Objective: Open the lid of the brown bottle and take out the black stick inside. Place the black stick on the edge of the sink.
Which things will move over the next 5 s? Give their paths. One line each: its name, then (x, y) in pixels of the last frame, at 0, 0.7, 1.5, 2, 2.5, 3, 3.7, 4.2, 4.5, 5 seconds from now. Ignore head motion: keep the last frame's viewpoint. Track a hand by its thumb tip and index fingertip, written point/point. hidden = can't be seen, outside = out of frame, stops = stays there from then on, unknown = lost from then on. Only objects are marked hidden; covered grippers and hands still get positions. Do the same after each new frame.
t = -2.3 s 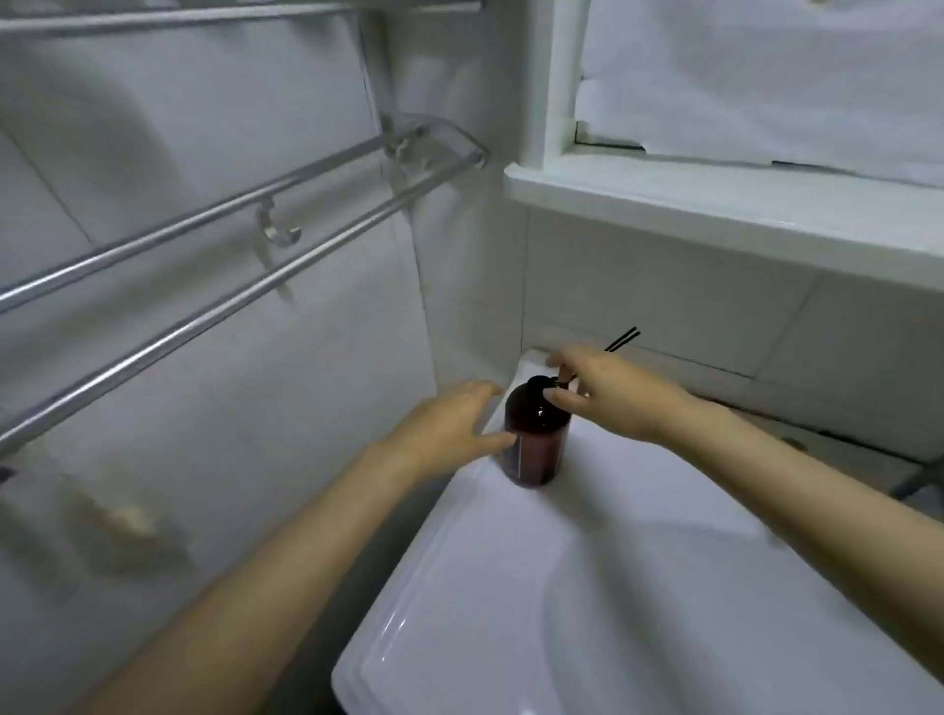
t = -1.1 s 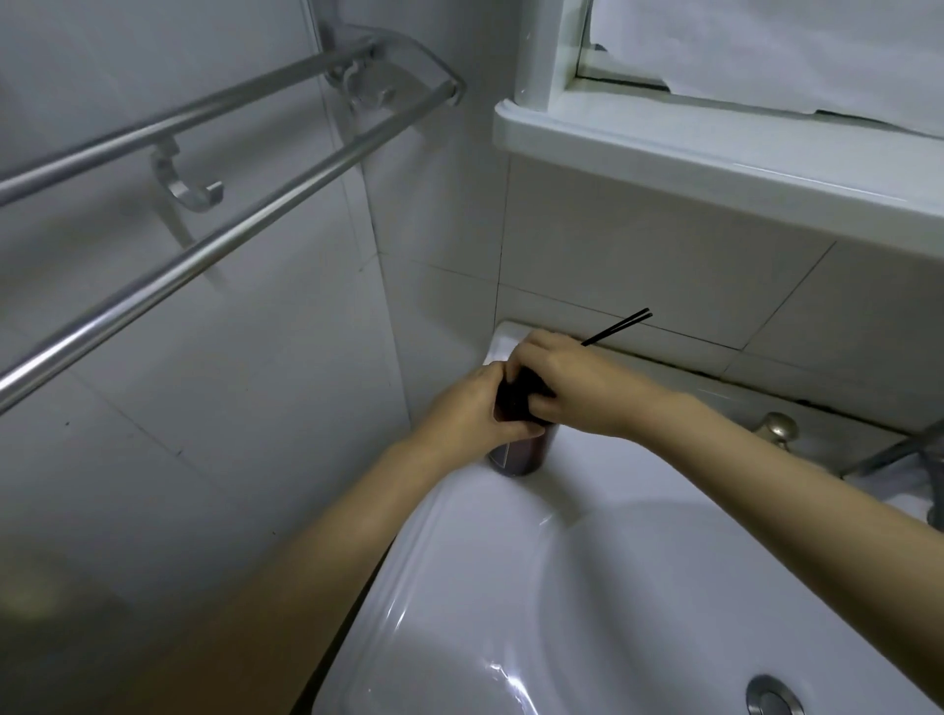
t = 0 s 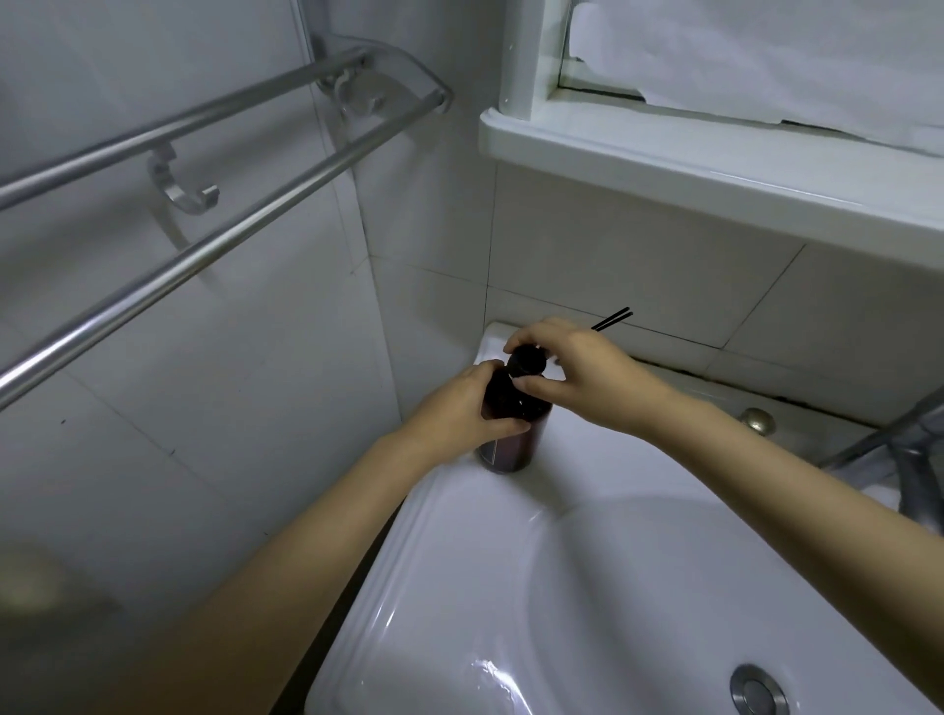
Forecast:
black bottle cap: (527, 361) (500, 504) (477, 551) stops
pair of thin black sticks: (599, 326) (599, 326) (599, 326) (599, 326) (599, 326) (578, 342) (686, 339) (659, 459) (588, 506) (518, 551)
left hand: (531, 424)/(512, 376) (471, 475)/(456, 426) (451, 535)/(441, 490) (476, 502)/(466, 460) (481, 447)/(469, 413) (482, 445)/(474, 416) (488, 456)/(480, 422) (494, 503)/(491, 464) (495, 541)/(496, 500) (479, 554)/(471, 547)
right hand: (518, 375)/(505, 348) (493, 521)/(474, 489) (473, 563)/(470, 522) (538, 474)/(532, 459) (562, 366)/(575, 346) (565, 335)/(548, 344) (664, 328)/(636, 334) (654, 433)/(636, 448) (571, 490)/(551, 504) (532, 532)/(516, 539)

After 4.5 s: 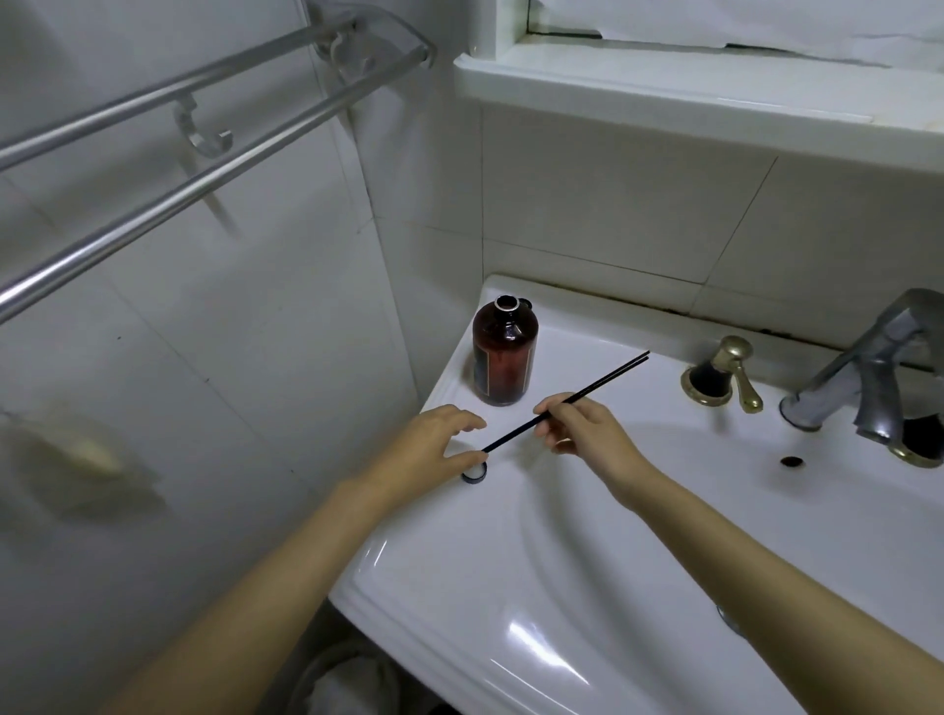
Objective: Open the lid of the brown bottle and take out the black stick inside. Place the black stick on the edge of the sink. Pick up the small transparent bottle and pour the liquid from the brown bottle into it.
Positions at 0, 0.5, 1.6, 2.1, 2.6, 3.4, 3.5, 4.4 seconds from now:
pair of thin black sticks: (561, 405) (506, 455) (496, 464) stops
small clear bottle with black neck: (525, 305) (525, 305) (525, 305) (525, 305) (525, 305) (525, 305) (525, 305) (533, 324)
left hand: (484, 447)/(487, 416) (474, 464)/(467, 461) (464, 463)/(466, 462) (461, 463)/(465, 462) (461, 461)/(464, 460) (459, 403)/(457, 404) (456, 390)/(456, 392) (457, 354)/(456, 358)
right hand: (553, 404)/(533, 413) (521, 445)/(506, 450) (522, 466)/(507, 477) (529, 470)/(514, 482) (531, 464)/(515, 479) (555, 376)/(542, 384) (555, 358)/(546, 365) (528, 344)/(539, 320)

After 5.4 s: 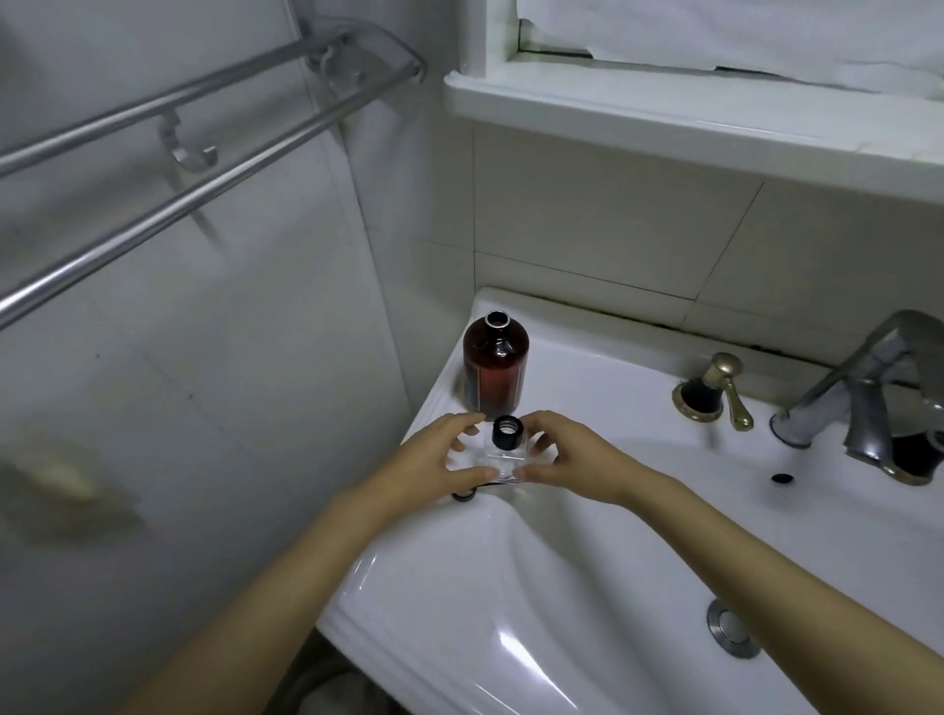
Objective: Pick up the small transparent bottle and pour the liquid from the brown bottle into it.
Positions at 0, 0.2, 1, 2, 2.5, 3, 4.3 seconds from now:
large brown bottle: (494, 364) (494, 364) (494, 364) (510, 382) (531, 390) (539, 451) (567, 502)
small clear bottle with black neck: (503, 456) (482, 464) (453, 437) (449, 427) (454, 432) (453, 463) (456, 490)
left hand: (498, 468)/(492, 412) (490, 474)/(486, 431) (456, 447)/(445, 415) (455, 434)/(445, 404) (458, 438)/(446, 406) (457, 469)/(443, 431) (467, 497)/(452, 452)
right hand: (511, 468)/(508, 431) (489, 480)/(486, 440) (498, 408)/(527, 355) (495, 404)/(510, 348) (515, 416)/(518, 349) (526, 477)/(511, 403) (545, 534)/(527, 465)

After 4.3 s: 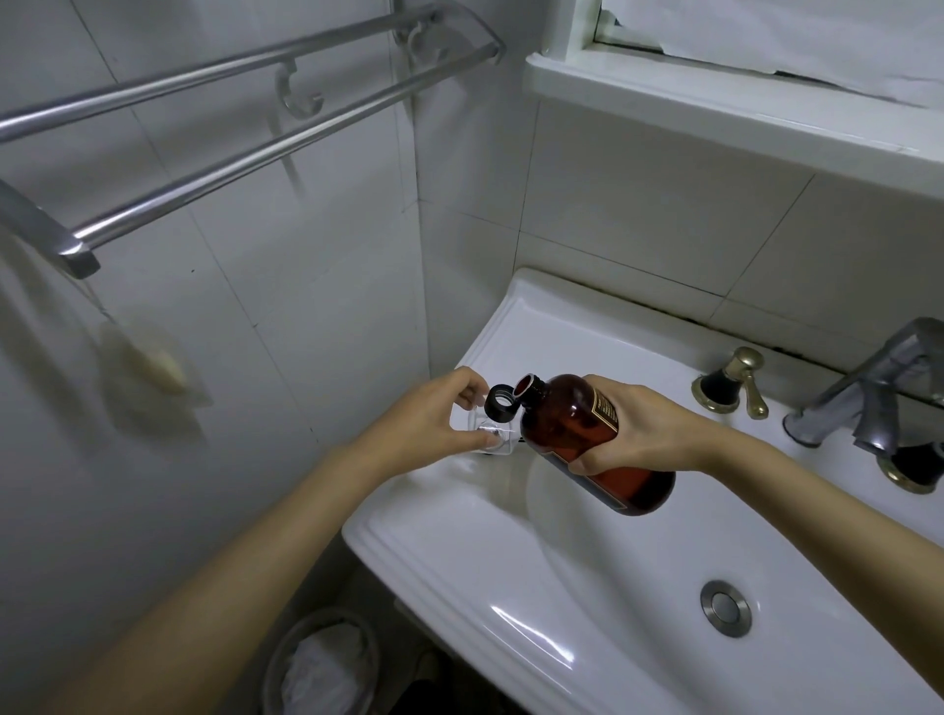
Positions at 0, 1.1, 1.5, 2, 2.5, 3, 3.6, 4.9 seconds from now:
right hand: (575, 464)/(559, 413) (580, 462)/(573, 416) (581, 463)/(573, 417) (581, 460)/(573, 416) (583, 462)/(574, 417) (577, 463)/(575, 419) (578, 467)/(574, 424) (583, 472)/(572, 428)

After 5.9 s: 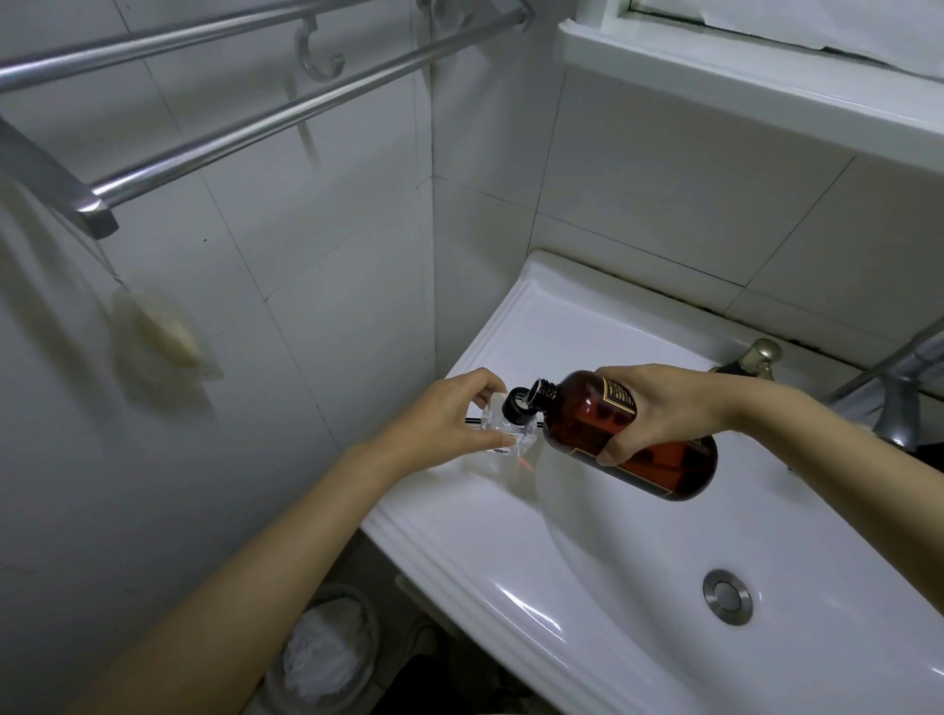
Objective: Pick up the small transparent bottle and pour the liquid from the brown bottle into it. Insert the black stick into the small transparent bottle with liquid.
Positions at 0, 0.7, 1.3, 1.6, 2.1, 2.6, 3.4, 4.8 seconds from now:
large brown bottle: (627, 433) (604, 442) (573, 414) (561, 376) (530, 343) (530, 337) (533, 345) (533, 345)
small clear bottle with black neck: (510, 426) (505, 424) (483, 447) (486, 462) (483, 465) stops
left hand: (515, 435)/(508, 398) (509, 433)/(502, 396) (492, 457)/(483, 418) (492, 475)/(484, 429) (489, 479)/(482, 437) (482, 483)/(479, 441) (482, 488)/(480, 433) (486, 400)/(490, 377)
right hand: (600, 461)/(587, 415) (583, 463)/(567, 411) (555, 439)/(552, 369) (541, 397)/(555, 333) (508, 364)/(534, 303) (508, 357)/(536, 309) (546, 398)/(552, 394) (544, 415)/(547, 424)

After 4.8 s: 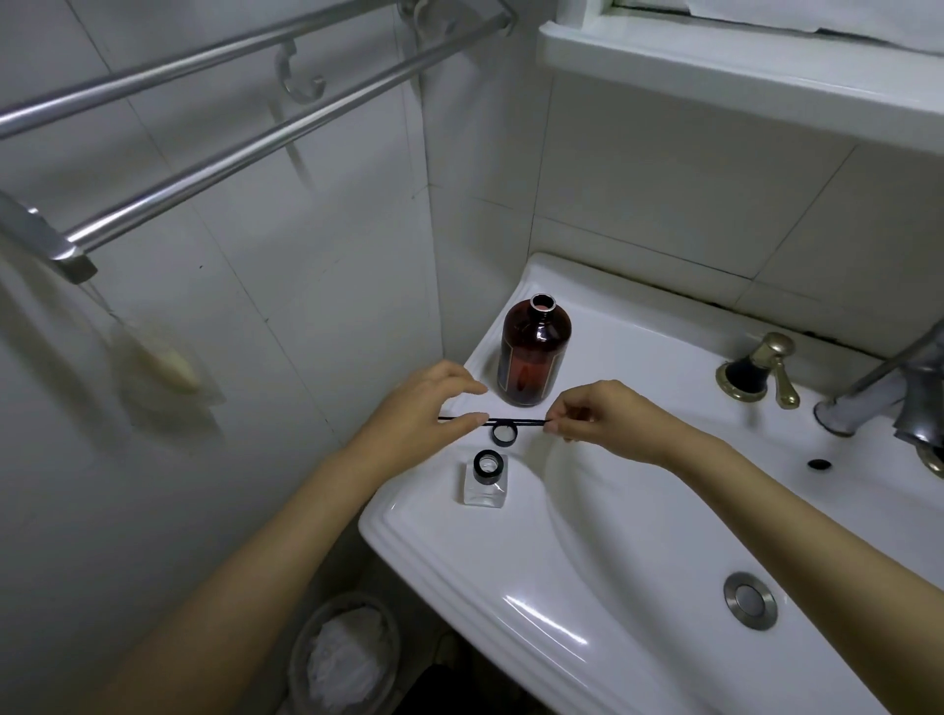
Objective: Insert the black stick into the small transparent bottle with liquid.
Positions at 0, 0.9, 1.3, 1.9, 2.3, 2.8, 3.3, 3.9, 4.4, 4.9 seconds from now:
black bottle cap: (503, 432) (503, 432) (503, 432) (503, 432) (503, 432) (503, 432) (503, 432) (504, 432) (511, 435) (554, 385)
pair of thin black sticks: (531, 423) (542, 403) (554, 417) (623, 379) (602, 384) (547, 406) stops
left hand: (484, 412)/(488, 388) (485, 425)/(478, 428) (501, 443)/(499, 448) (488, 435)/(490, 429) (484, 448)/(485, 439) (482, 451)/(481, 440) (478, 447)/(478, 436) (469, 433)/(471, 424) (471, 429)/(473, 419) (481, 408)/(485, 401)
right hand: (545, 424)/(549, 433) (558, 418)/(547, 459) (576, 393)/(541, 409) (631, 357)/(602, 382) (602, 371)/(577, 395) (535, 399)/(520, 419) (523, 446)/(520, 436) (508, 449)/(508, 411) (502, 442)/(507, 428) (544, 395)/(546, 381)

